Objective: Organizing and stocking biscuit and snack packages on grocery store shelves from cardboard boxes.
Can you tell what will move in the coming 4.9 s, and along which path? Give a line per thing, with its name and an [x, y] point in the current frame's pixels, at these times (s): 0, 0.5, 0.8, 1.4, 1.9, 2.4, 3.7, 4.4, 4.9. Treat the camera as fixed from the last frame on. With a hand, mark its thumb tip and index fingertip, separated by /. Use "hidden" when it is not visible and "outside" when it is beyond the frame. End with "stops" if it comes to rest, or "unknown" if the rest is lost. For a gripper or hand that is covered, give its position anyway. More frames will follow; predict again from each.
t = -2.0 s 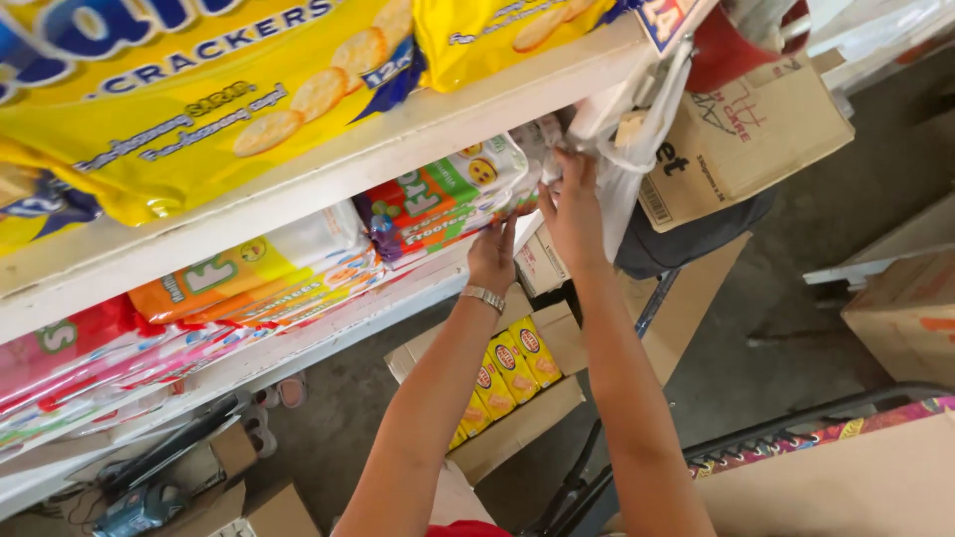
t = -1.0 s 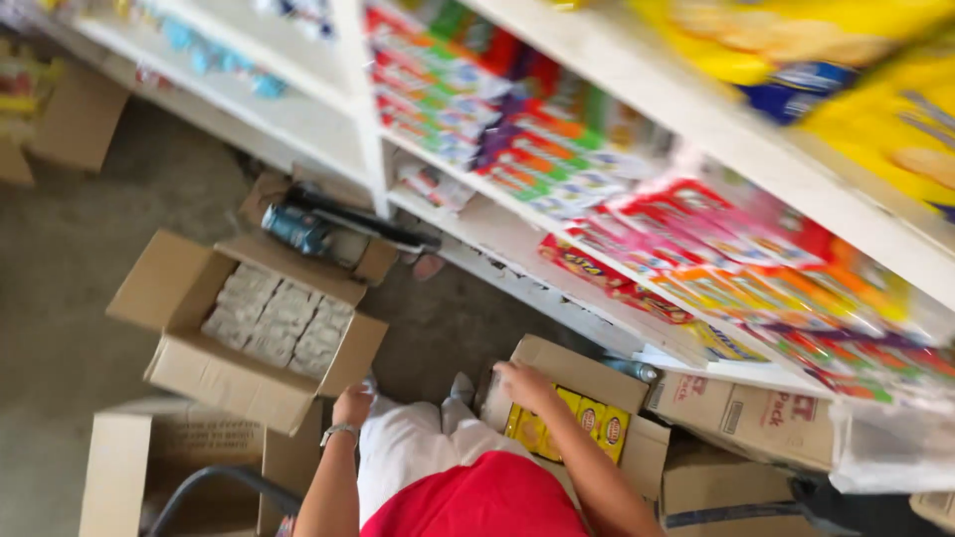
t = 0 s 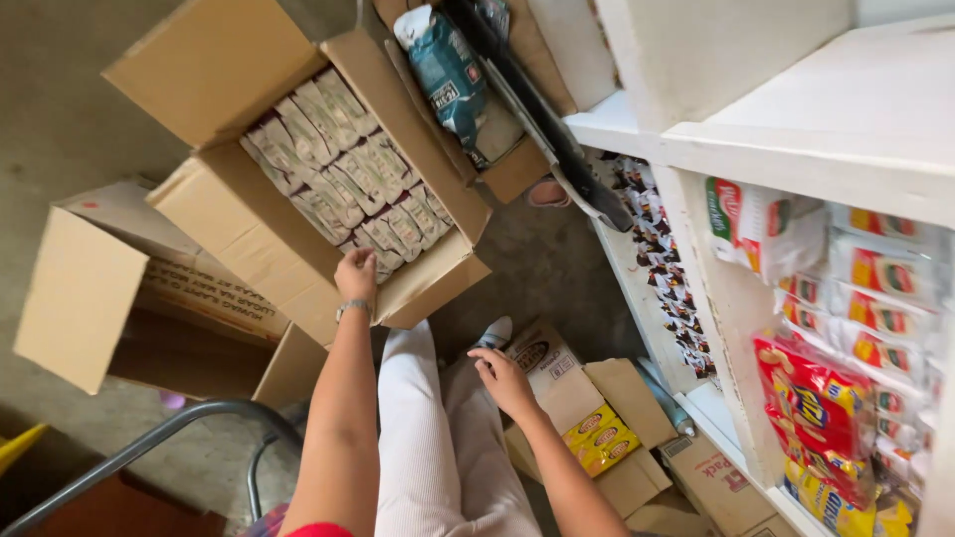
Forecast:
Frootees cookie pack with purple end: outside outside outside outside outside outside [697, 324] outside outside
left hand: [372, 255]/[369, 251] [411, 220]/[403, 212] [407, 261]/[403, 257] unknown
right hand: [477, 366]/[471, 355] [501, 367]/[495, 356] [489, 358]/[488, 338] outside outside outside unknown

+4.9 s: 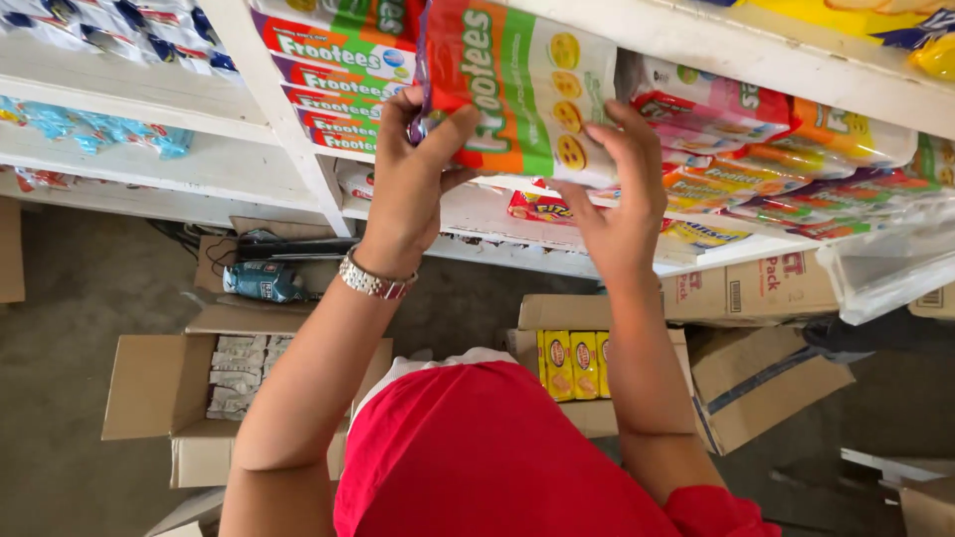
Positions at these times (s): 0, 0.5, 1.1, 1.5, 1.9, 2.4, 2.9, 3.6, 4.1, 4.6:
Frootees cookie pack with purple end: [518, 92] [553, 144] [536, 265] [533, 286] [491, 224] [409, 92] [416, 134] [496, 104] [510, 168] [542, 262]
left hand: [462, 117]/[431, 92] [464, 141]/[429, 82] [511, 117]/[499, 72] [518, 100]/[512, 73] [382, 87]/[347, 34] [384, 103]/[335, 48] [409, 184]/[354, 116] [440, 143]/[422, 78] [438, 146]/[443, 106] [482, 89]/[484, 86]
right hand: [546, 187]/[594, 124] [607, 221]/[646, 192] [611, 290]/[640, 268] [611, 308]/[637, 289] [578, 247]/[597, 223] [461, 153]/[475, 113] [486, 185]/[498, 152] [578, 173]/[619, 142] [589, 255]/[628, 230] [613, 332]/[644, 319]

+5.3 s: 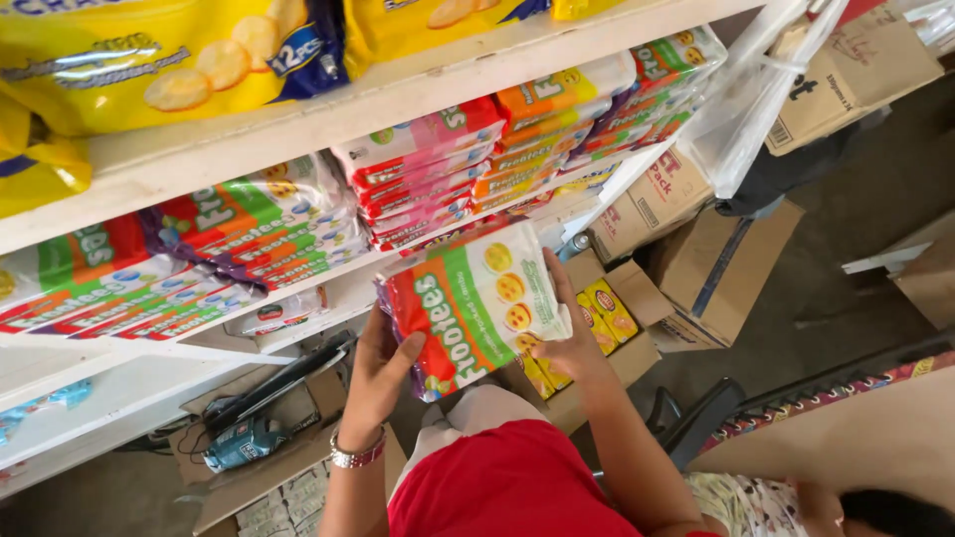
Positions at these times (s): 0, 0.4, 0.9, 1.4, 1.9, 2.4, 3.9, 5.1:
Frootees cookie pack with purple end: [475, 309] [552, 283] [711, 180] [788, 107] [758, 79] [753, 80] [780, 127] [713, 80]
left hand: [417, 335]/[403, 289] [522, 316]/[489, 254] [652, 212]/[633, 164] [646, 142]/[653, 70] [645, 142]/[655, 86] [645, 145]/[652, 87] [656, 99]/[682, 57] [638, 125]/[639, 56]
right hand: [533, 353]/[545, 255] [604, 318]/[610, 247] [752, 221]/[730, 197] [779, 150]/[842, 148] [730, 140]/[791, 121] [731, 129]/[771, 94] [791, 168]/[788, 144] [781, 72]/[748, 55]

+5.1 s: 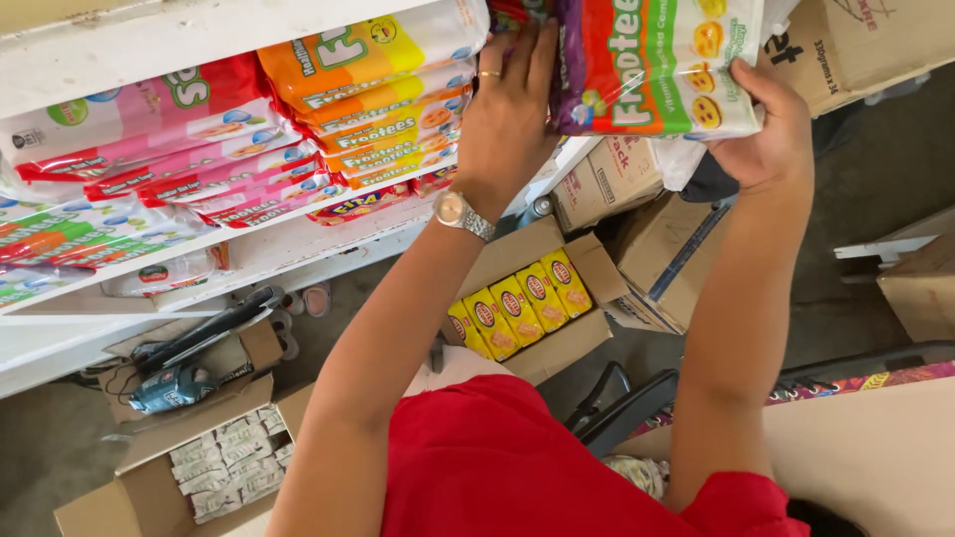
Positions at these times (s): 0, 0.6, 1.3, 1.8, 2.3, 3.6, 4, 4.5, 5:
Frootees cookie pack with purple end: [660, 63] [651, 41] [630, 41] [642, 23] [637, 21] [635, 9] [633, 12] [601, 14] [591, 3]
left hand: [552, 117]/[543, 24] [559, 141]/[527, 51] [565, 92]/[527, 72] [572, 95]/[532, 68] [578, 108]/[529, 63] [549, 81]/[557, 6] [565, 111]/[580, 45] [540, 145]/[546, 68] [551, 73]/[576, 11]
right hand: [745, 62]/[711, 31] [742, 31]/[705, 13] [670, 74]/outside [705, 27]/outside [671, 18]/outside [635, 30]/outside [627, 18]/outside outside outside

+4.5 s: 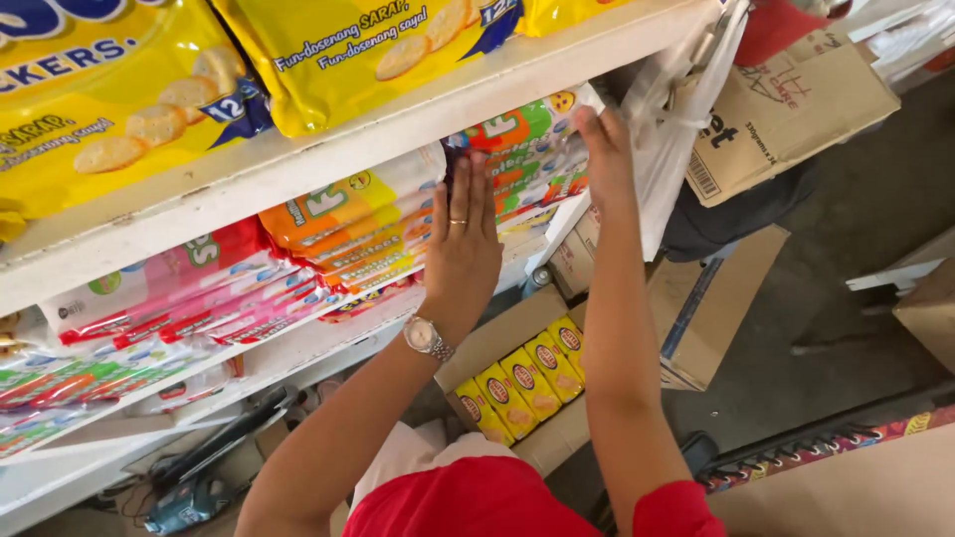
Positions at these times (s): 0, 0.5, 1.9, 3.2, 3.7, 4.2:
Frootees cookie pack with purple end: [525, 127] [514, 121] [625, 71] stops
left hand: [488, 234]/[483, 174] [487, 178]/[497, 133] [430, 394]/[436, 357] outside outside outside
right hand: [581, 111]/[572, 109] [576, 101]/[560, 111] [570, 143]/[617, 116] outside outside outside

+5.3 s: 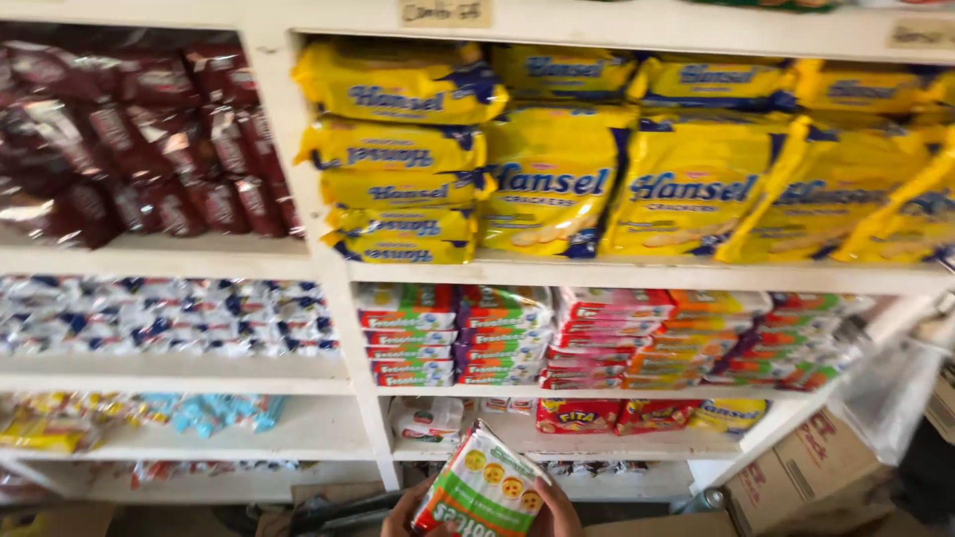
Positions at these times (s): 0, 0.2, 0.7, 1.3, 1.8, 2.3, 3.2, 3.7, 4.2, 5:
Frootees cookie pack with purple end: [483, 489] [479, 493] [522, 469] [528, 462] [533, 480] [545, 431] [430, 353] [429, 338] [428, 396] [523, 427]
left hand: [451, 515]/[436, 475] [443, 488]/[441, 459] [421, 348]/[406, 316] [418, 334]/[408, 309] [417, 364]/[417, 378] [403, 344]/[409, 377] [430, 335]/[409, 319] [434, 388]/[416, 356] [382, 405]/[377, 382] [413, 309]/[412, 306]
right hand: [536, 478]/[519, 455] [526, 495]/[517, 456] [561, 459]/[528, 457] [581, 431]/[547, 431] [581, 456]/[551, 455] [588, 418]/[559, 413] [487, 335]/[467, 335] [475, 337]/[467, 322] [486, 391]/[486, 363] [573, 421]/[543, 416]

